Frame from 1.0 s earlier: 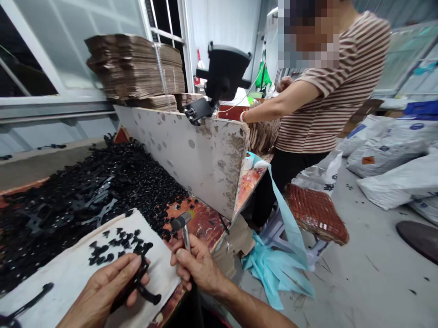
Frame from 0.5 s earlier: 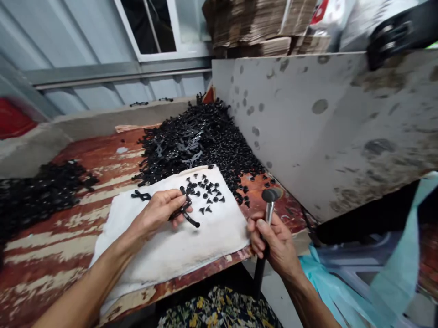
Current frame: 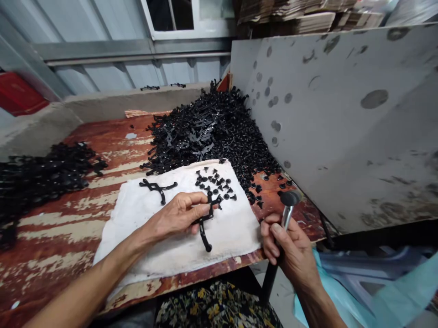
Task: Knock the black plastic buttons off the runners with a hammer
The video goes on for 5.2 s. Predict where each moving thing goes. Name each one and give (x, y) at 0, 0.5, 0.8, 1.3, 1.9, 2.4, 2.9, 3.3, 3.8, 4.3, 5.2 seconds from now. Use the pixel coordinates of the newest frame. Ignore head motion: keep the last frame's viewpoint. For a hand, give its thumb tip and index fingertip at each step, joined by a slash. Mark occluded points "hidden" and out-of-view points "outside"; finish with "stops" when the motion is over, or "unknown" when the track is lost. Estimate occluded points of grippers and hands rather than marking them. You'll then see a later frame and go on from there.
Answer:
black branched plastic runner: (203, 219) (195, 208) (209, 216) (207, 213) (201, 206) (189, 217) stops
left hand: (219, 207)/(207, 217) (210, 197)/(196, 206) (222, 206)/(211, 215) (219, 201)/(206, 211) (215, 193)/(201, 203) (205, 205)/(194, 215) (205, 205)/(194, 214) (201, 203)/(196, 214) (203, 205)/(192, 215) (197, 204)/(190, 212) (204, 206)/(190, 214)

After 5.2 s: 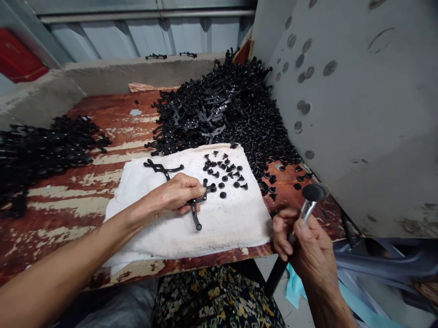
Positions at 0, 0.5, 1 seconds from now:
black branched plastic runner: (194, 202) (189, 197) (191, 194)
right hand: (295, 219)/(284, 215) (297, 208)/(275, 209) (302, 210)/(279, 211)

